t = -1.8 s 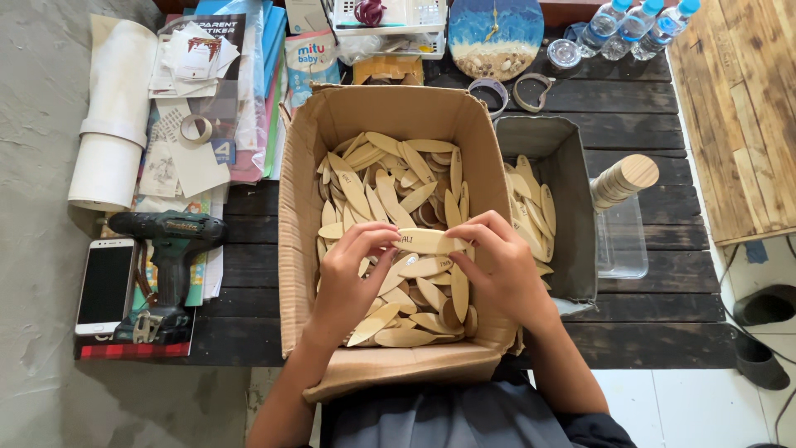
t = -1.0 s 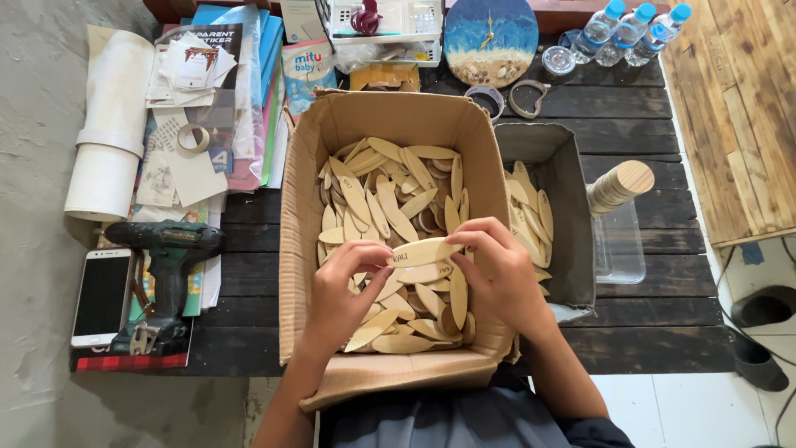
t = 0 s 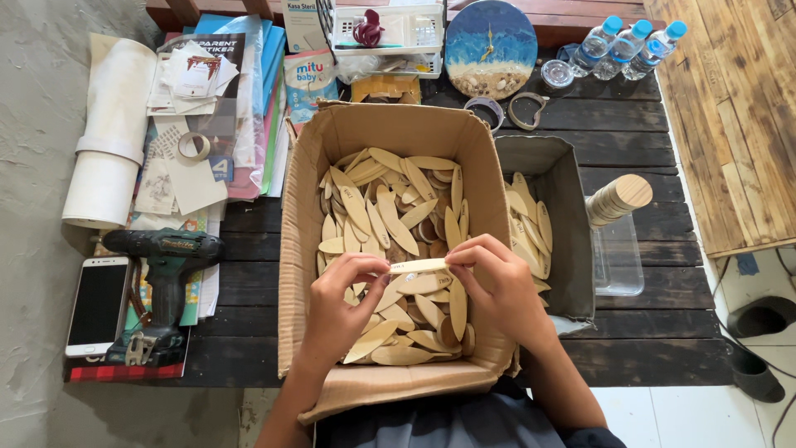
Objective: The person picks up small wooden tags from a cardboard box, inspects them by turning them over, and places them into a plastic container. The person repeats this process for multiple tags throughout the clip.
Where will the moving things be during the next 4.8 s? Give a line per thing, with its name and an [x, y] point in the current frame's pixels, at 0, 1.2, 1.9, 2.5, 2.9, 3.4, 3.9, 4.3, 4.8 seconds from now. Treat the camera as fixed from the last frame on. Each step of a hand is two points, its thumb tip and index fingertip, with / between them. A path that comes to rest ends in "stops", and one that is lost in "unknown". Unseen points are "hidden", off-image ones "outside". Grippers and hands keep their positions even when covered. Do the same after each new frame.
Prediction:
oval wooden tag: [418, 265] [420, 272] [418, 269] [423, 268] [421, 268] [421, 274] [564, 233] [535, 262] [535, 262]
right hand: [450, 264]/[448, 263] [445, 279]/[446, 264] [445, 273]/[447, 266] [451, 263]/[448, 261] [451, 261]/[445, 255] [442, 281]/[438, 264] [562, 250]/[582, 235] [539, 256]/[546, 253] [440, 307]/[433, 295]

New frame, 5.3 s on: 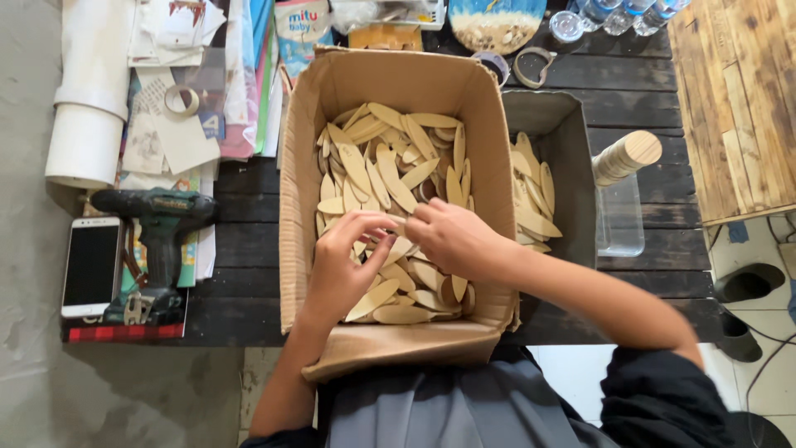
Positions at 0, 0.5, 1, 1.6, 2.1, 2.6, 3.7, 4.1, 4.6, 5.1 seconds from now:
oval wooden tag: [404, 225] [433, 226] [427, 237] [422, 223] [419, 220] [420, 217] [413, 216] stops
left hand: [395, 235]/[398, 227] [410, 252]/[410, 222] [402, 244]/[404, 232] [396, 236]/[390, 228] [395, 231]/[387, 223] [391, 229]/[386, 223] [381, 221]/[381, 218] stops
right hand: [420, 243]/[420, 237] [428, 232]/[428, 211] [440, 239]/[439, 231] [433, 234]/[430, 210] [435, 228]/[432, 209] [436, 225]/[435, 205] [440, 219]/[437, 209] [441, 217]/[436, 212] stops

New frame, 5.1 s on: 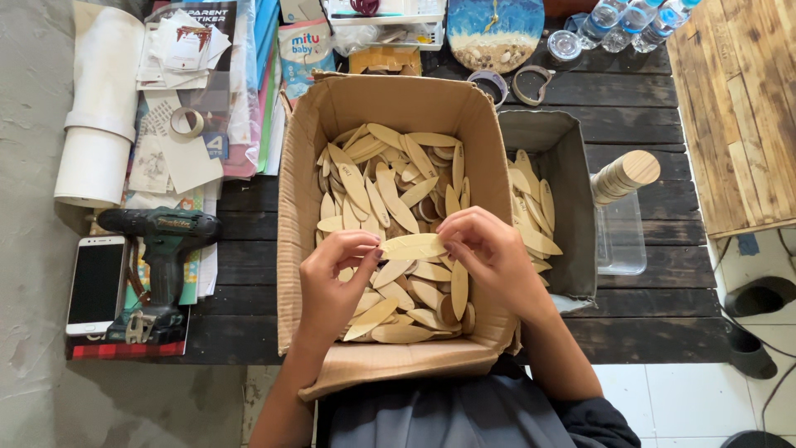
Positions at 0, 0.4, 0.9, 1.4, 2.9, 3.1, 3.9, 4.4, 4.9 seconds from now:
oval wooden tag: [392, 271] [392, 271] [392, 271] [392, 271] [392, 271] [391, 286] [404, 238] [441, 242] [439, 243]
left hand: [378, 250]/[375, 243] [386, 252]/[379, 241] [380, 253]/[376, 246] [384, 257]/[381, 246] [389, 254]/[385, 245] [387, 252]/[385, 243] [383, 251]/[381, 240] [409, 269]/[399, 252] [398, 261]/[391, 237]
right hand: [446, 241]/[440, 237] [435, 251]/[437, 235] [445, 244]/[441, 226] [423, 272]/[419, 245] [424, 280]/[410, 265] [391, 281]/[390, 281] [407, 248]/[415, 237] [451, 249]/[451, 220] [455, 253]/[453, 223]

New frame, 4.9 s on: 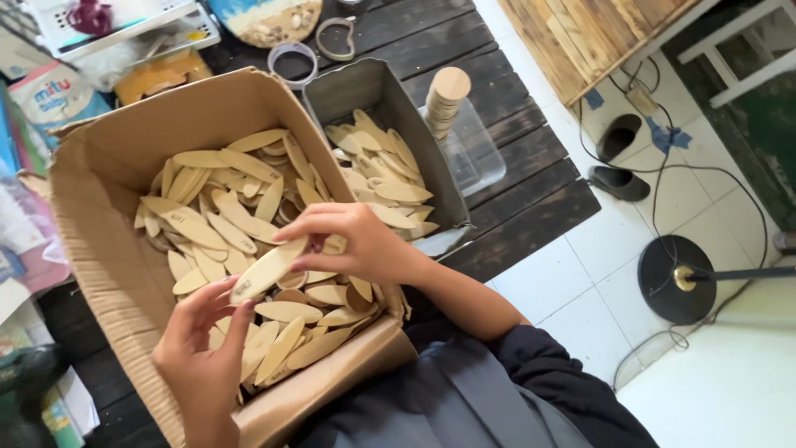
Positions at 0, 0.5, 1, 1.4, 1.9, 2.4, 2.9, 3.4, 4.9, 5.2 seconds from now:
left hand: [251, 302]/[228, 283] [244, 300]/[226, 289] [241, 300]/[226, 292] [233, 298]/[221, 291] [233, 298]/[224, 290] [238, 297]/[233, 292] stops
right hand: [292, 269]/[277, 240] [295, 259]/[291, 248] [299, 255]/[288, 244] [297, 260]/[285, 248] [300, 261]/[287, 251] [297, 254]/[286, 251] [296, 255]/[288, 253] [301, 256]/[293, 256] [291, 264]/[288, 254] [290, 268]/[283, 257]

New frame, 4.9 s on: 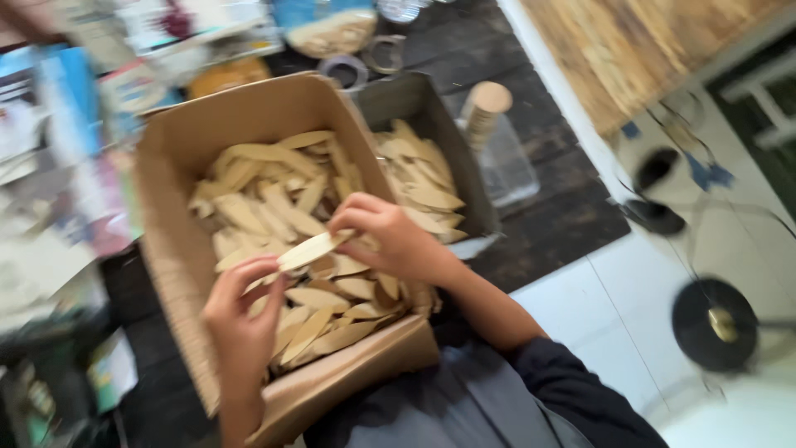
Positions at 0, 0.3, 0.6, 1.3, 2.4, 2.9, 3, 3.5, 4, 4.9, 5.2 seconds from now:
oval wooden tag: [310, 251] [310, 252] [310, 255] [318, 261] [421, 164] [402, 163] stops
oval wooden tag: [298, 218] [298, 218] [298, 218] [298, 218] [298, 218] [298, 218] [298, 218] [292, 226] [315, 244] [315, 259] [315, 259]
left hand: [283, 276]/[280, 268] [285, 275]/[281, 267] [281, 274]/[280, 266] [286, 275]/[279, 265] [285, 278]/[274, 264] [280, 277]/[269, 264] [281, 278]/[268, 266] [278, 277]/[267, 266] [284, 284]/[254, 258] [282, 281]/[273, 274] [281, 281]/[272, 273]
right hand: [333, 245]/[331, 236] [331, 250]/[327, 238] [334, 242]/[330, 238] [328, 271]/[313, 249] [430, 176]/[435, 167] [364, 180]/[360, 177] [343, 213]/[338, 212] [313, 226]/[309, 221] [347, 247]/[326, 224] [342, 253]/[323, 235] [336, 260]/[324, 238]

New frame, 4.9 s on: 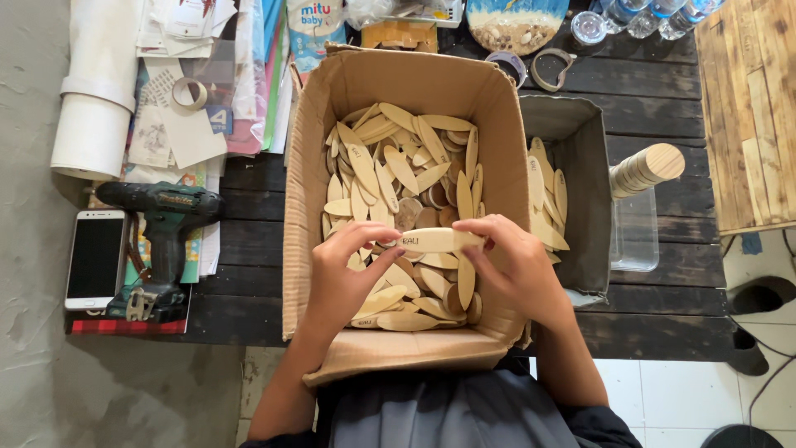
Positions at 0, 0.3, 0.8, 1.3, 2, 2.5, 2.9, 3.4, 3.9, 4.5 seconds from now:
right hand: [465, 246]/[456, 222] [457, 250]/[456, 225] [458, 247]/[455, 222] [470, 231]/[470, 219] [477, 232]/[471, 232] [475, 233]/[472, 234] [466, 242]/[466, 233] [463, 243]/[464, 235] [463, 238]/[463, 234] [451, 254]/[451, 228]

